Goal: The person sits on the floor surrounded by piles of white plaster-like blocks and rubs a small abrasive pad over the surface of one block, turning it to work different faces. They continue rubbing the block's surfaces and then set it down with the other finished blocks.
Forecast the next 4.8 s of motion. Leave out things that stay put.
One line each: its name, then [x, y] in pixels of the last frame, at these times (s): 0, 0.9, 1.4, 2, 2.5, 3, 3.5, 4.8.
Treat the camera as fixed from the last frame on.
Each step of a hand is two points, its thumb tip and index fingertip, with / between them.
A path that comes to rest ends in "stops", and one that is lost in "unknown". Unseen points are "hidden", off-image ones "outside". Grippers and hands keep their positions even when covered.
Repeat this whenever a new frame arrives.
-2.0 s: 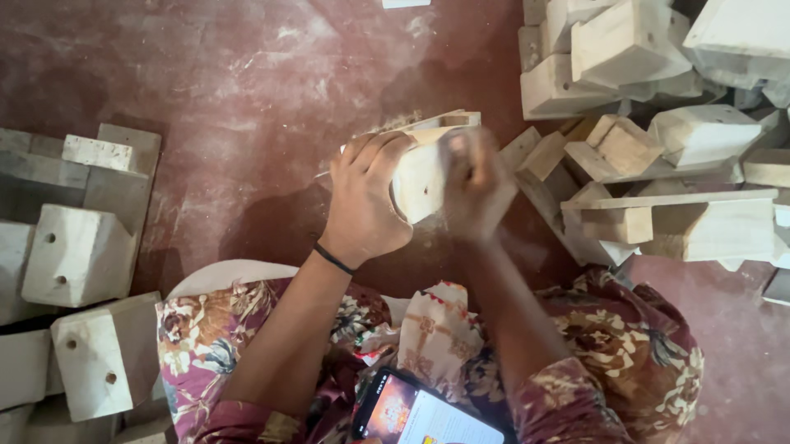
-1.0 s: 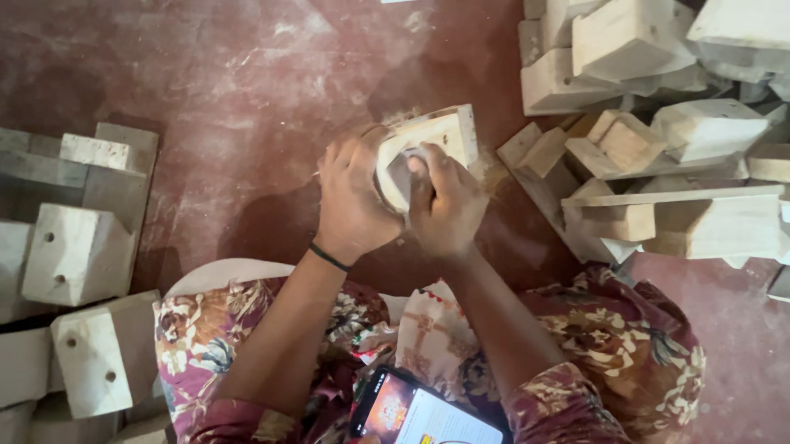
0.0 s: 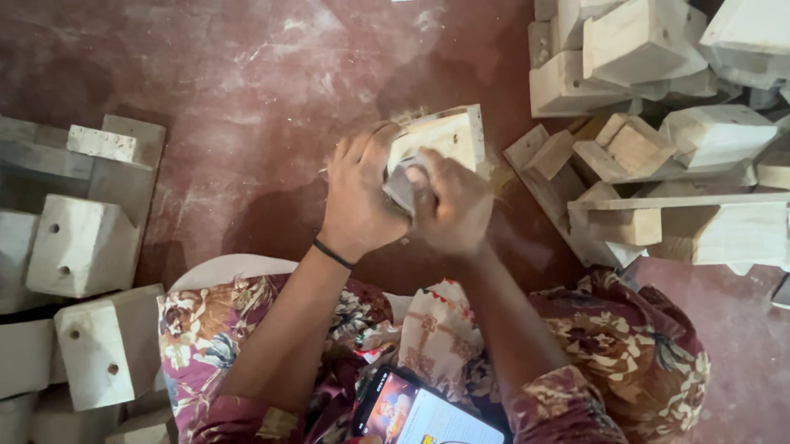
whitish wooden block with two holes on a flat base: [431, 154] [432, 154] [429, 156] [427, 159] [429, 162] stops
dark gray sandpaper pad: [402, 184] [411, 173] [411, 173] [475, 145] [474, 146] [464, 150] [444, 157] [452, 155]
left hand: [407, 186]/[400, 127] [409, 190]/[401, 129] [403, 186]/[396, 127] [397, 187]/[395, 125] [400, 191]/[406, 132] [403, 193]/[412, 134] [414, 201]/[424, 146] [416, 197]/[417, 137]
right hand: [420, 172]/[427, 155] [430, 164]/[434, 145] [426, 168]/[426, 150] [478, 128]/[478, 125] [476, 130]/[482, 125] [467, 138]/[471, 137] [457, 145]/[463, 131] [459, 139]/[467, 137]

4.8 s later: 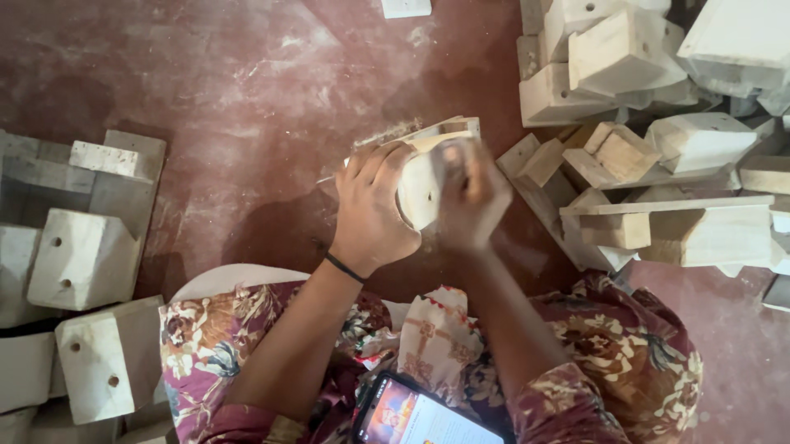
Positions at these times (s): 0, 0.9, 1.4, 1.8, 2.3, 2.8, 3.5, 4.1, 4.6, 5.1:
whitish wooden block with two holes on a flat base: [426, 178] [426, 171] [435, 162] [430, 164] [435, 161] [429, 174] stops
dark gray sandpaper pad: [446, 164] [452, 159] [418, 174] [439, 164] [409, 182] [440, 165] [445, 160] [418, 177] [454, 158] [467, 154]
left hand: [412, 206]/[411, 148] [407, 200]/[402, 141] [412, 194]/[400, 139] [415, 193]/[400, 138] [412, 199]/[403, 142] [409, 202]/[408, 147] [404, 200]/[403, 141] stops
right hand: [452, 149]/[460, 147] [454, 149]/[460, 147] [436, 165]/[442, 150] [458, 158]/[456, 143] [428, 166]/[434, 150] [451, 154]/[456, 141] [456, 156]/[452, 147] [431, 166]/[441, 150] [465, 151]/[470, 149] [473, 140]/[475, 141]

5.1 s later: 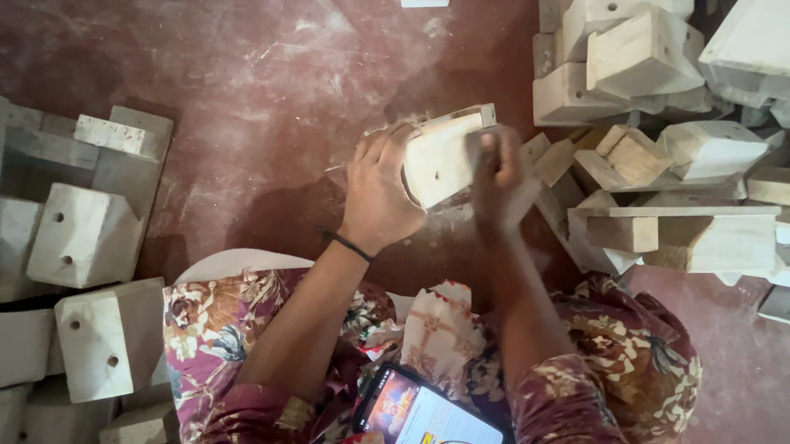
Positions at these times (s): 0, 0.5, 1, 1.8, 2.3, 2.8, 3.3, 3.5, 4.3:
dark gray sandpaper pad: [479, 149] [491, 148] [480, 148] [493, 146] [458, 155] [412, 177] [427, 169] [485, 148] [419, 175]
left hand: [415, 186]/[412, 129] [414, 189]/[411, 130] [416, 194]/[418, 135] [419, 196]/[430, 145] [418, 192]/[421, 137] [419, 187]/[413, 130] stops
right hand: [486, 136]/[487, 137] [491, 132]/[494, 129] [486, 135]/[487, 137] [494, 132]/[499, 128] [470, 149]/[480, 128] [440, 164]/[446, 147] [442, 160]/[449, 146] [494, 133]/[495, 129] [434, 166]/[442, 150]

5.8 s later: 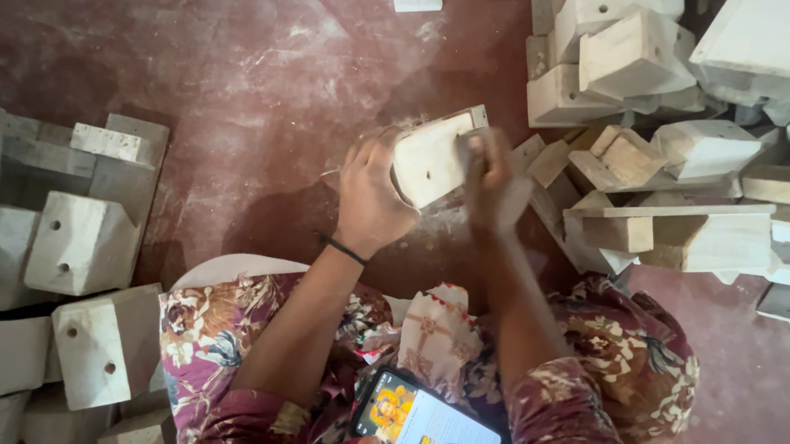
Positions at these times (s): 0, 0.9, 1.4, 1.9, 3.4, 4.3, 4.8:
whitish wooden block with two holes on a flat base: [433, 160] [440, 167] [437, 164] [435, 167] [377, 117] [385, 143] [431, 172]
dark gray sandpaper pad: [468, 152] [480, 147] [483, 151] [444, 158] [501, 152] [488, 144] [451, 172]
left hand: [410, 187]/[402, 133] [415, 193]/[416, 136] [409, 189]/[408, 135] [434, 194]/[419, 137] [411, 184]/[394, 128] [383, 148]/[332, 117] [428, 189]/[389, 155]
right hand: [475, 142]/[478, 151] [480, 138]/[481, 140] [482, 137]/[480, 143] [459, 148]/[468, 128] [518, 128]/[529, 132] [514, 131]/[516, 126] [428, 174]/[467, 132]

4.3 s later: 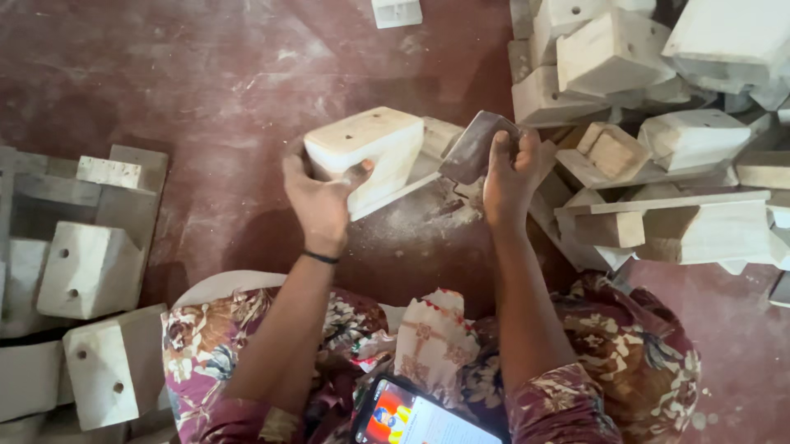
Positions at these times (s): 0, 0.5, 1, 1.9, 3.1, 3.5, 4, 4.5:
whitish wooden block with two holes on a flat base: [373, 155] [423, 179] [429, 185] [421, 189] [423, 188] [424, 184] [422, 195] [421, 188]
dark gray sandpaper pad: [476, 149] [443, 179] [462, 176] [421, 190] [407, 188] [403, 190] [438, 167] [404, 195]
left hand: [371, 160]/[321, 134] [421, 196]/[382, 165] [425, 242]/[399, 178] [404, 236]/[369, 186] [415, 243]/[375, 190] [405, 232]/[383, 191] [403, 236]/[377, 194] [406, 239]/[376, 191]
right hand: [500, 134]/[503, 130] [420, 182]/[455, 139] [469, 169]/[472, 144] [408, 204]/[414, 184] [404, 191]/[403, 182] [421, 199]/[413, 191] [425, 175]/[425, 167] [413, 198]/[413, 182]

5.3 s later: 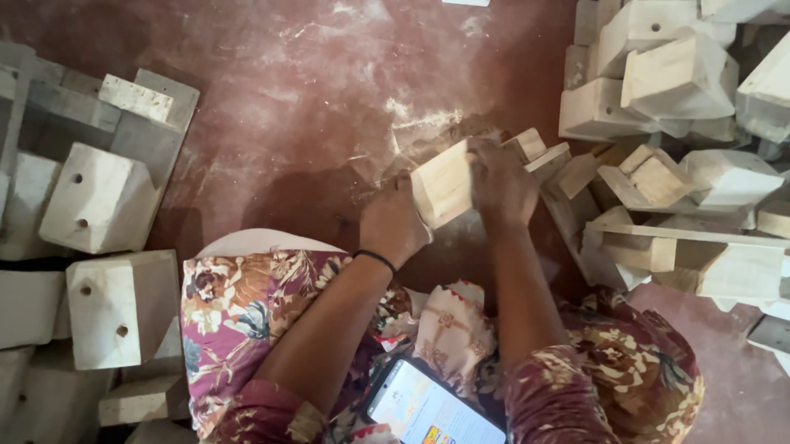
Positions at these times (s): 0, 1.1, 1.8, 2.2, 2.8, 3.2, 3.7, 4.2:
whitish wooden block with two holes on a flat base: [449, 183] [439, 176] [438, 178] [446, 171] stops
dark gray sandpaper pad: [483, 154] [478, 150] [469, 147] [423, 168] [422, 171] [427, 173] [434, 160] [422, 174]
left hand: [419, 221]/[403, 173] [405, 213]/[389, 162] [410, 220]/[390, 164] [413, 208]/[393, 167] [411, 207]/[398, 158] [411, 210]/[399, 154] [406, 197]/[404, 157] [417, 161]/[421, 187]
right hand: [464, 168]/[465, 158] [446, 167]/[455, 148] [449, 174]/[459, 156] [426, 203]/[424, 171] [424, 206]/[430, 176] [418, 208]/[431, 181] [424, 186]/[438, 170] [426, 190]/[427, 158]

